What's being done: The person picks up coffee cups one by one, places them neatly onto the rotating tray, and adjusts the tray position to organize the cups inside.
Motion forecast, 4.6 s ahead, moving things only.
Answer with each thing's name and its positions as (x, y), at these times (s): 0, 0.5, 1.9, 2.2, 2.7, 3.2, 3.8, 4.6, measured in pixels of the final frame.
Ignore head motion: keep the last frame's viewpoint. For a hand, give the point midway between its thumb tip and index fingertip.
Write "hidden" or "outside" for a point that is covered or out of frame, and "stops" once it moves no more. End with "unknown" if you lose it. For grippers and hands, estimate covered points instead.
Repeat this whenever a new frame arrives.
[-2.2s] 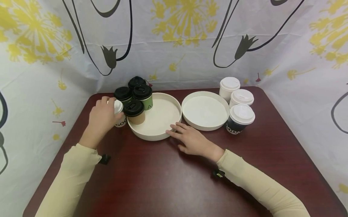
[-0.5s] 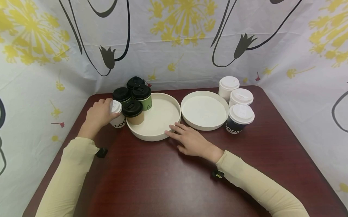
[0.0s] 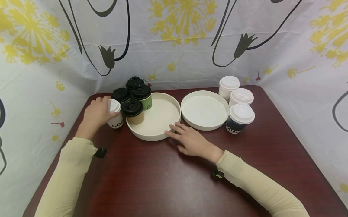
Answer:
white coffee cup with white lid: (114, 114) (113, 109) (108, 95) (110, 94) (117, 95) (129, 102) (140, 111) (142, 119)
left hand: (116, 105) (115, 101) (108, 86) (111, 85) (118, 87) (130, 94) (143, 104) (147, 112)

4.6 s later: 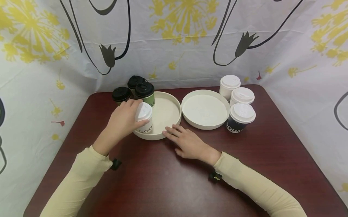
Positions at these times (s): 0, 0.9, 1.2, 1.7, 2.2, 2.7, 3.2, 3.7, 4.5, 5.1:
white coffee cup with white lid: (143, 118) (142, 119) (143, 120) (143, 120) (141, 119) (141, 119) (140, 120) (137, 118) (134, 115) (133, 113)
green coffee cup with black lid: (146, 95) (146, 95) (146, 95) (146, 95) (146, 95) (146, 95) (146, 95) (150, 94) (156, 93) (159, 93)
brown coffee cup with black lid: (133, 103) (133, 103) (133, 103) (133, 103) (133, 103) (133, 103) (133, 104) (135, 101) (140, 100) (142, 99)
left hand: (147, 112) (147, 115) (147, 116) (147, 116) (159, 126) (163, 143) (163, 143) (156, 143) (154, 142) (159, 144)
right hand: (172, 140) (172, 141) (172, 140) (172, 141) (172, 141) (172, 142) (176, 138) (180, 133) (177, 137) (175, 138)

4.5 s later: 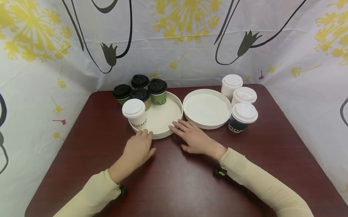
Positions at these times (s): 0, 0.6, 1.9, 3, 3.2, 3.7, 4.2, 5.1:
white coffee cup with white lid: (135, 114) (135, 111) (136, 97) stops
green coffee cup with black lid: (123, 95) (123, 95) (123, 95) (126, 93) (126, 94) (124, 93) (120, 94) (113, 87)
green coffee cup with black lid: (158, 92) (161, 92) (166, 92) stops
brown coffee cup with black lid: (142, 99) (144, 98) (149, 93) stops
left hand: (156, 142) (160, 143) (130, 104) (129, 91) (128, 91) (127, 92) (124, 89) (116, 78)

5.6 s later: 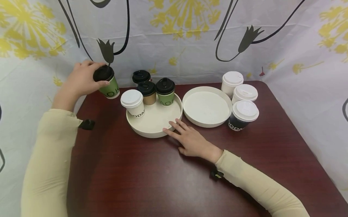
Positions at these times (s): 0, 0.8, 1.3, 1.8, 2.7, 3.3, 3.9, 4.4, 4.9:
green coffee cup with black lid: (107, 83) (113, 87) (127, 98) (136, 108) (142, 118) (141, 118) (139, 117) (139, 117) (137, 115)
left hand: (110, 71) (119, 75) (134, 91) (143, 102) (148, 115) (147, 116) (144, 115) (143, 115) (157, 129)

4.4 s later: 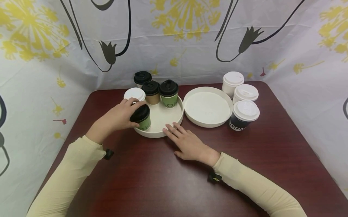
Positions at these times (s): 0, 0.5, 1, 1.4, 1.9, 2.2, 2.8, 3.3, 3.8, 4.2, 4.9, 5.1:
white coffee cup with white lid: (135, 97) (135, 97) (135, 97) (136, 99) (140, 96) (142, 95) (146, 93) (149, 91) (153, 91) stops
green coffee cup with black lid: (141, 117) (139, 115) (139, 115) (139, 116) (136, 112) (135, 110) (135, 107) (136, 104) (138, 101) stops
green coffee cup with black lid: (169, 93) (169, 93) (169, 93) (170, 95) (173, 99) (173, 101) (173, 103) (173, 106) (172, 109) stops
brown coffee cup with black lid: (152, 93) (152, 93) (152, 93) (153, 93) (158, 92) (159, 92) (163, 91) (166, 91) (169, 92) stops
left hand: (145, 115) (158, 128) (160, 141) (159, 142) (150, 142) (148, 140) (144, 135) (147, 133) (141, 99) (140, 77) (146, 75) (147, 75)
right hand: (172, 141) (172, 141) (172, 142) (175, 137) (179, 132) (179, 130) (175, 132) (170, 135) (167, 137) stops

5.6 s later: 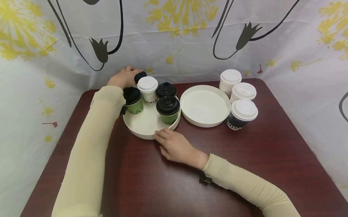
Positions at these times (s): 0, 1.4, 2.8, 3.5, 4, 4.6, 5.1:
left hand: (143, 74) (145, 77) (146, 80) (145, 80) (143, 79) (139, 75) (137, 68)

